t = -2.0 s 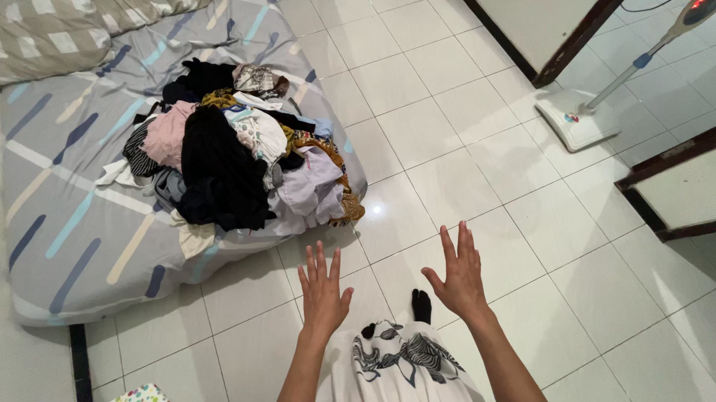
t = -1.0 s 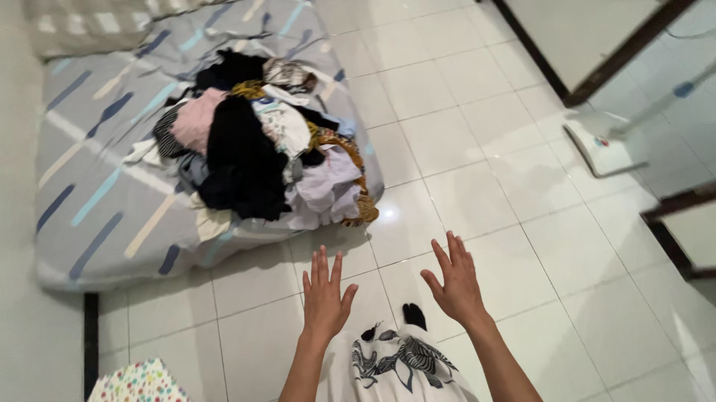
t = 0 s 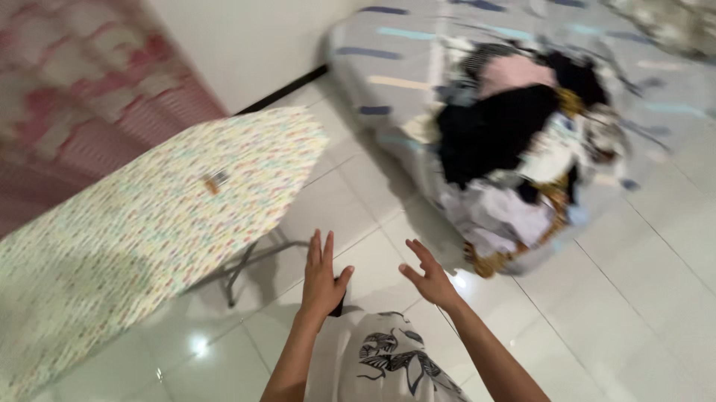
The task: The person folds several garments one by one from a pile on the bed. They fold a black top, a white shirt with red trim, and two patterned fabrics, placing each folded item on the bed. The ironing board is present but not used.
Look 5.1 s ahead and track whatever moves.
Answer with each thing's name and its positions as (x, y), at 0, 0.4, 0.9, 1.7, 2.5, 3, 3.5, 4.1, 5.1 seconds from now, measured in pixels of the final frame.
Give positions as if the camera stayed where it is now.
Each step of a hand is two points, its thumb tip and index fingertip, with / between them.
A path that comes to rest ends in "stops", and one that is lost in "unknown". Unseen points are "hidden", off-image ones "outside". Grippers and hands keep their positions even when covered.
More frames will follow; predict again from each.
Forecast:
black top: (498, 128) (498, 128) (498, 128) (498, 128) (498, 128) (476, 166) (475, 172) (506, 173) (507, 214)
polka-dot ironing board: (145, 240) (145, 240) (137, 255) (158, 246) (380, 81) stops
left hand: (352, 266)/(329, 232) (261, 302)/(227, 284) (229, 314)/(227, 286) (232, 305)/(234, 276) (418, 213)/(425, 178) (478, 194)/(481, 179) (503, 164)/(493, 170) (504, 178)/(507, 175) (550, 171)/(561, 172)
right hand: (401, 265)/(407, 240) (319, 226)/(336, 221) (329, 216)/(330, 212) (340, 212)/(344, 211) (484, 257)/(484, 258) (492, 208)/(493, 212) (488, 180)/(491, 179) (538, 180)/(534, 178) (568, 187)/(584, 171)

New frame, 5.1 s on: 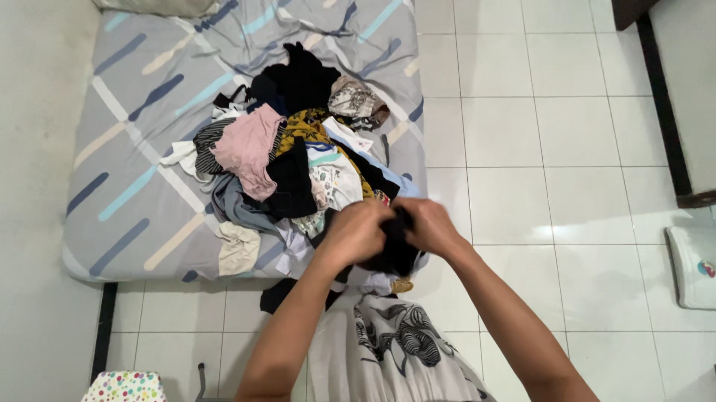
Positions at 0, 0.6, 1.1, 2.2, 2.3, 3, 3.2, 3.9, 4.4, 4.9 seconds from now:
black top: (389, 246) (375, 189) (390, 189) (367, 192) (371, 195) (395, 249) (380, 234) (358, 198) (395, 223) (405, 225)
left hand: (374, 227)/(383, 216) (294, 165)/(308, 153) (313, 168)/(332, 163) (362, 147)/(373, 144) (361, 158)/(372, 150) (409, 224)/(419, 207) (375, 192)/(391, 184) (331, 138)/(314, 105) (394, 221)/(386, 224) (395, 243)/(387, 249)
right hand: (401, 225)/(396, 204) (458, 167)/(453, 154) (458, 119)/(455, 123) (405, 195)/(406, 176) (404, 190)/(407, 182) (387, 234)/(382, 232) (406, 244)/(396, 245) (395, 230)/(402, 232) (408, 210)/(406, 207) (437, 200)/(436, 205)

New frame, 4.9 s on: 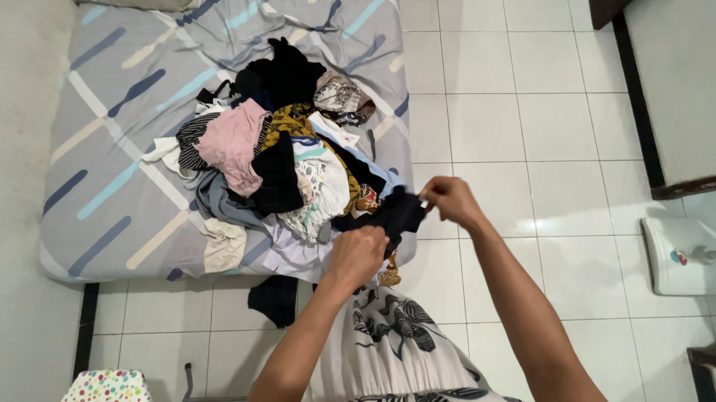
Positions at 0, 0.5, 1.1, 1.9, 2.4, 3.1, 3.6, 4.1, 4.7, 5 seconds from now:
black top: (395, 218) (404, 236) (385, 218) (380, 242) (399, 252) (366, 215) (377, 236) (374, 239) (385, 279) (416, 276)
left hand: (386, 236)/(377, 242) (370, 232)/(371, 197) (384, 190)/(375, 160) (360, 223)/(364, 202) (383, 215)/(382, 211) (385, 217)/(380, 194) (436, 263)/(436, 251) (336, 158)/(342, 150) (357, 257)/(355, 245) (374, 307)/(375, 297)
right hand: (426, 192)/(426, 196) (433, 185)/(430, 194) (431, 196)/(444, 158) (396, 211)/(385, 213) (417, 223)/(408, 224) (413, 224)/(401, 224) (366, 241)/(366, 239) (367, 258)/(385, 257) (403, 270)/(403, 265) (422, 308)/(427, 305)

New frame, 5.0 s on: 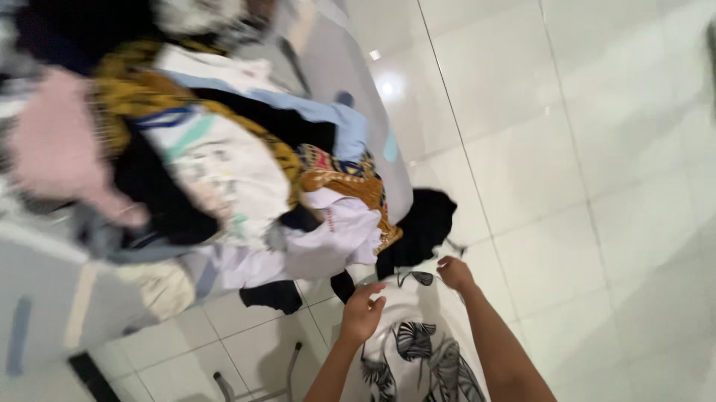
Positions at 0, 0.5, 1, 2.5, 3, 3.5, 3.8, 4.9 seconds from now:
black top: (420, 229) (437, 236) (466, 228) (372, 204) (342, 228) (340, 226) (336, 229) (328, 225)
left hand: (384, 296)/(383, 283) (422, 317)/(425, 309) (417, 272)/(425, 269) (363, 233)/(360, 234) (355, 241)/(344, 249) (349, 247)/(338, 253) (350, 245)/(339, 241) (360, 261)/(354, 265)
right hand: (433, 265)/(436, 259) (446, 218)/(450, 211) (531, 285)/(491, 263) (407, 183)/(410, 180) (358, 219)/(363, 225) (357, 227)/(349, 226) (353, 230)/(352, 229) (382, 188)/(380, 190)

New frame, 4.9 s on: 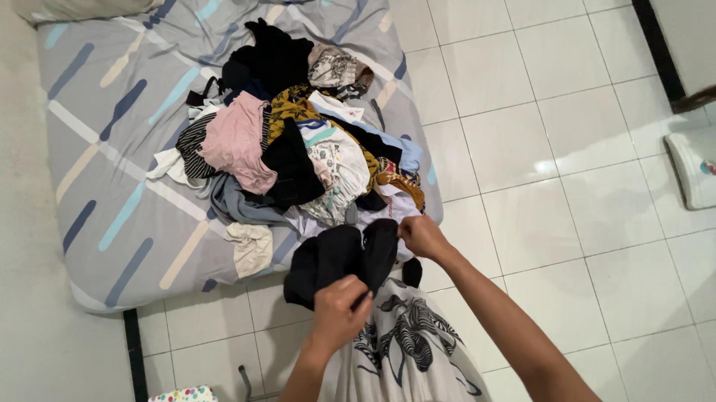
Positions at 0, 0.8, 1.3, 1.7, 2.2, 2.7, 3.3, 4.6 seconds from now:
black top: (341, 259) (405, 208) (331, 248) (338, 220) (364, 163) (350, 189) (334, 149) outside
left hand: (371, 292)/(363, 294) (360, 222)/(360, 207) (339, 220)/(331, 209) (281, 227)/(265, 209) (268, 163)/(250, 132) (278, 122)/(255, 105) (301, 179)/(269, 141) outside
right hand: (402, 230)/(399, 232) (463, 191)/(453, 186) (382, 243)/(368, 208) (423, 178)/(412, 169) (444, 122)/(451, 95) (398, 101)/(402, 95) (367, 146)/(352, 116) outside

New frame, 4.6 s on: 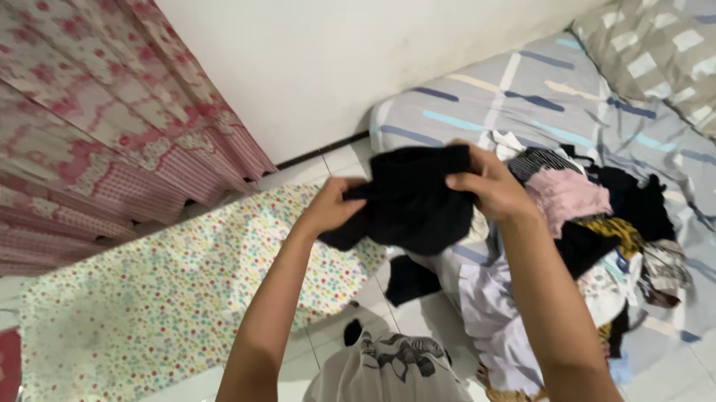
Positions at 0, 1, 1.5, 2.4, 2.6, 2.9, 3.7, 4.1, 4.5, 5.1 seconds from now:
black top: (412, 203) (320, 237) (316, 225) (401, 199) (459, 174) (474, 115) (470, 119) stops
small black underwear: (411, 280) (411, 280) (411, 280) (411, 280) (411, 280) (411, 280) (421, 237) (439, 217) (504, 161) (487, 169)
white shirt with red trim: (498, 318) (498, 318) (498, 318) (498, 318) (498, 318) (498, 318) (498, 318) (498, 318) (498, 318) (524, 294)
left hand: (366, 202)/(372, 185) (292, 305)/(304, 293) (304, 249)/(286, 237) (371, 201)/(367, 198) (435, 155)/(430, 160) (455, 126)/(446, 126) (449, 235)/(450, 235) (449, 199)/(454, 203) (528, 160)/(528, 153) (521, 260)/(505, 248)
right hand: (448, 183)/(440, 158) (368, 314)/(352, 297) (355, 223)/(372, 205) (462, 204)/(456, 192) (510, 164)/(509, 157) (511, 123)/(520, 108) (486, 190)/(493, 182) (496, 190)/(496, 184) (533, 206)/(536, 201) (548, 276)/(592, 280)

